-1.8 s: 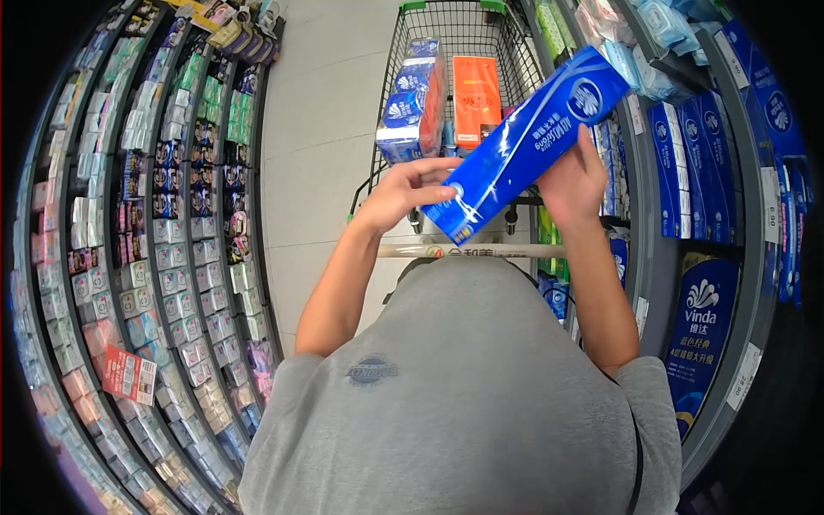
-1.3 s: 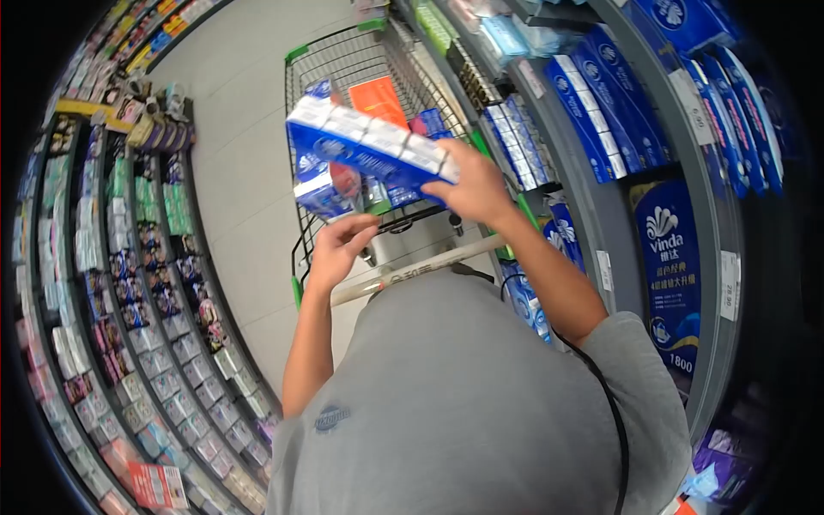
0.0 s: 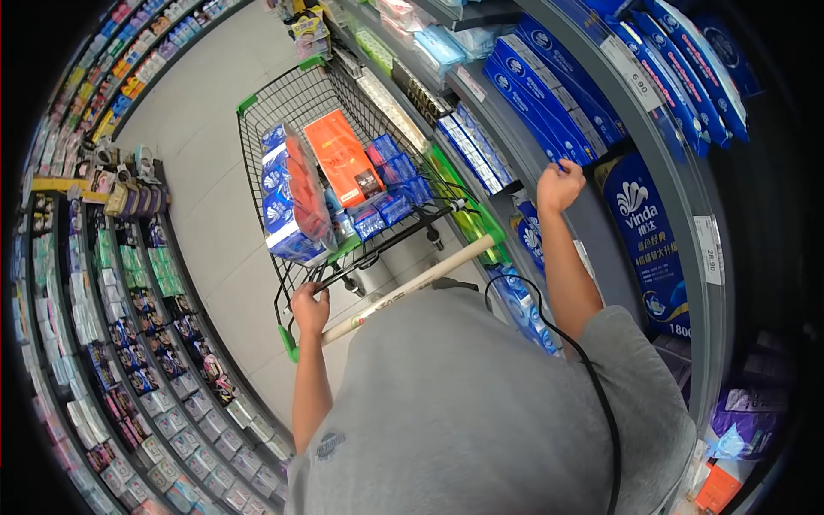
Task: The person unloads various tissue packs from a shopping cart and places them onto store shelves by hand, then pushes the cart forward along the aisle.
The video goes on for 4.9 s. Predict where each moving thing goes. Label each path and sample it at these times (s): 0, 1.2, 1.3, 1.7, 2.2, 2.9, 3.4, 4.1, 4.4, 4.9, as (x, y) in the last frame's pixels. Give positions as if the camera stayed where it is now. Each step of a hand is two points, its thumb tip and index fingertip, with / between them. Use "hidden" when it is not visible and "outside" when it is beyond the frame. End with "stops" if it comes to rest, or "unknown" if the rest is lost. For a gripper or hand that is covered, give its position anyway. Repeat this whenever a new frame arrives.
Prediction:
long blue Vinda tissue pack: (390, 210) (390, 210) (390, 210) (386, 210) (370, 208) (340, 236) (337, 229) (483, 105) (551, 62) (557, 73)
left hand: (324, 291)/(320, 287) (326, 291)/(321, 287) (328, 293)/(321, 286) (336, 323)/(316, 310) (338, 343)/(323, 332) (296, 234)/(326, 228) (315, 231)/(320, 220) (331, 285)/(323, 284) (329, 277)/(326, 282) (327, 275)/(325, 281)
right hand: (553, 165)/(562, 160) (466, 162)/(465, 156) (415, 195)/(415, 190) (383, 226)/(370, 213) (369, 221)/(358, 207) (402, 264)/(369, 251) (417, 224)/(405, 224) (500, 153)/(519, 128) (568, 113)/(588, 96) (585, 115)/(596, 93)

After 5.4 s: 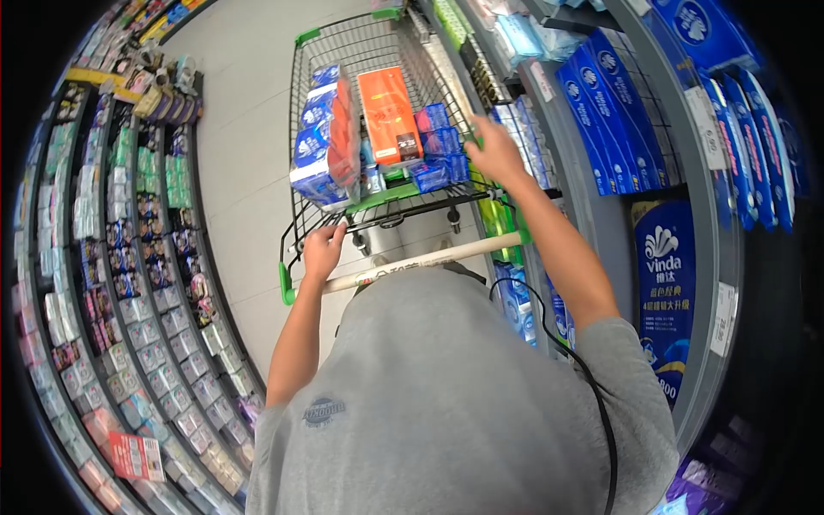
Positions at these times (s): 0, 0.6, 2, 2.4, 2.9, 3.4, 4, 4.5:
long blue Vinda tissue pack: (439, 174) (436, 170) (363, 186) (459, 128) (586, 106) (579, 110) (572, 123) (572, 123)
left hand: (344, 226)/(339, 233) (333, 290)/(327, 281) (337, 162)/(351, 157) (347, 233)/(339, 229) (348, 234)/(338, 231) (348, 236)/(338, 231) (346, 235)/(337, 232) (341, 263)/(330, 251)
right hand: (469, 145)/(472, 121) (409, 190)/(426, 170) (436, 200)/(421, 197) (468, 162)/(478, 152) (606, 159)/(628, 141) (592, 158)/(614, 146) (472, 152)/(472, 148) (439, 135)/(442, 120)

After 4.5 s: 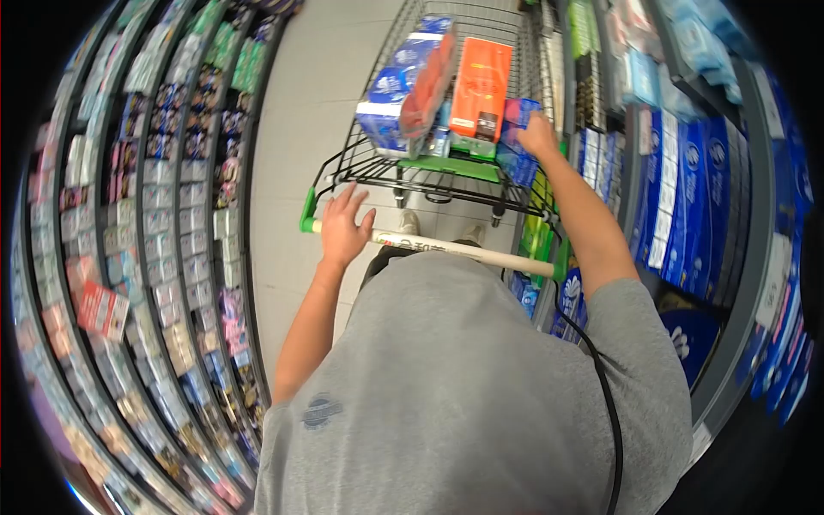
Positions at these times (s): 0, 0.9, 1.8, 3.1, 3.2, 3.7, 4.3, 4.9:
long blue Vinda tissue pack: (521, 116) (515, 112) (465, 157) (353, 147) (364, 136) (470, 145) (532, 153) (676, 181)
left hand: (371, 211)/(365, 194) (363, 257)/(354, 228) (440, 137)/(457, 143) (334, 149)/(350, 133) (352, 153)/(366, 136) (373, 158)/(403, 152) (378, 189)/(371, 175) (377, 191)/(375, 181)
right hand: (522, 131)/(533, 118) (517, 113)/(523, 94) (526, 250)/(550, 202) (386, 204)/(407, 156) (386, 203)/(417, 128) (517, 135)/(448, 124) (538, 161)/(536, 146) (674, 208)/(696, 198)

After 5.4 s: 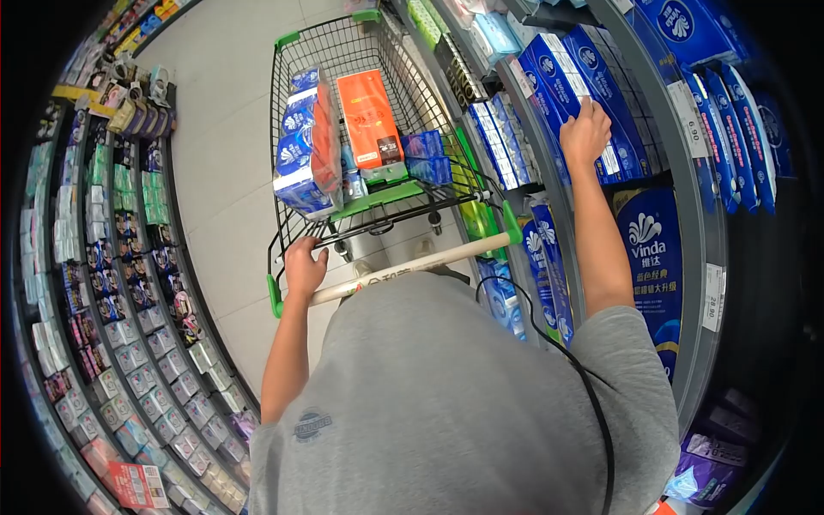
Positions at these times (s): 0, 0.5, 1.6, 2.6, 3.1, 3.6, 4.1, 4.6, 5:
long blue Vinda tissue pack: (424, 145) (424, 145) (413, 141) (353, 190) (299, 211) (312, 205) (340, 187) (585, 58) (591, 87)
left hand: (324, 251)/(319, 244) (326, 256)/(320, 244) (343, 292)/(332, 284) (322, 173)/(337, 165) (261, 210)/(282, 195) (323, 229)/(323, 202) (333, 232)/(316, 203) (324, 257)/(315, 245) (324, 257)/(316, 243)
right hand: (573, 117)/(586, 98) (498, 125)/(496, 115) (418, 138)/(414, 118) (430, 204)/(419, 197) (346, 240)/(342, 201) (321, 180)/(309, 194) (353, 210)/(351, 176) (595, 105)/(621, 85) (602, 105)/(614, 92)

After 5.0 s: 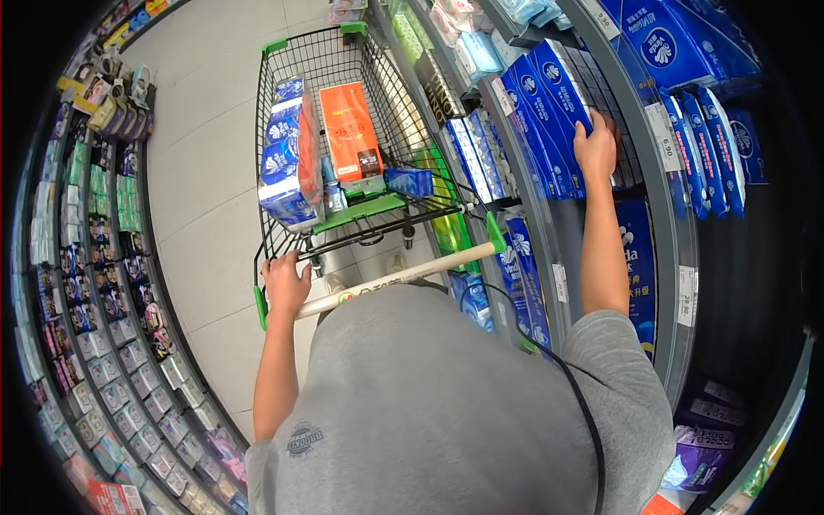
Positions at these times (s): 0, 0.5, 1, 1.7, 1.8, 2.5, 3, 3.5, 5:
long blue Vinda tissue pack: (408, 183) (408, 183) (409, 179) (397, 178) (397, 179) (384, 155) (330, 184) (365, 182) (308, 190)
left hand: (306, 267)/(298, 253) (306, 266)/(298, 252) (307, 274)/(294, 256) (311, 296)/(309, 292) (311, 297)/(309, 294) (364, 189)/(375, 187) (327, 194)/(330, 172) (340, 279)/(340, 238) (326, 237)/(315, 206)
right hand: (581, 123)/(593, 110) (570, 105)/(582, 92) (413, 176)/(414, 163) (402, 180)/(404, 173) (404, 185)/(406, 173) (468, 172)/(469, 148) (376, 243)/(382, 203) (394, 134)/(365, 127) (324, 215)/(326, 189)

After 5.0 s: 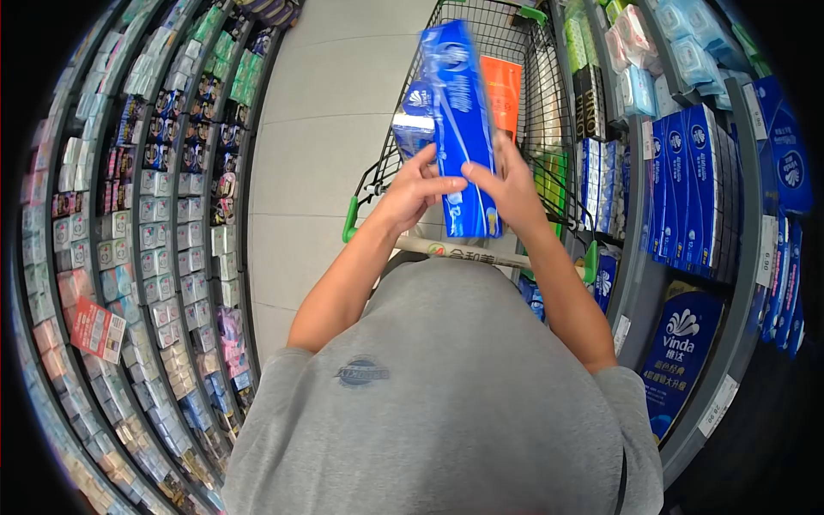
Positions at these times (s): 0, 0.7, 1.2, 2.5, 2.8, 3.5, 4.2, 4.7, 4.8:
long blue Vinda tissue pack: (461, 131) (432, 145) (688, 148) (731, 207) stops
left hand: (459, 181)/(457, 149) (379, 145)/(405, 139) (416, 200)/(413, 189) (430, 200)/(422, 193) stops
right hand: (468, 160)/(477, 139) (507, 168)/(507, 146) (718, 233)/(714, 217) (725, 283)/(720, 283) (663, 225)/(658, 231) unknown

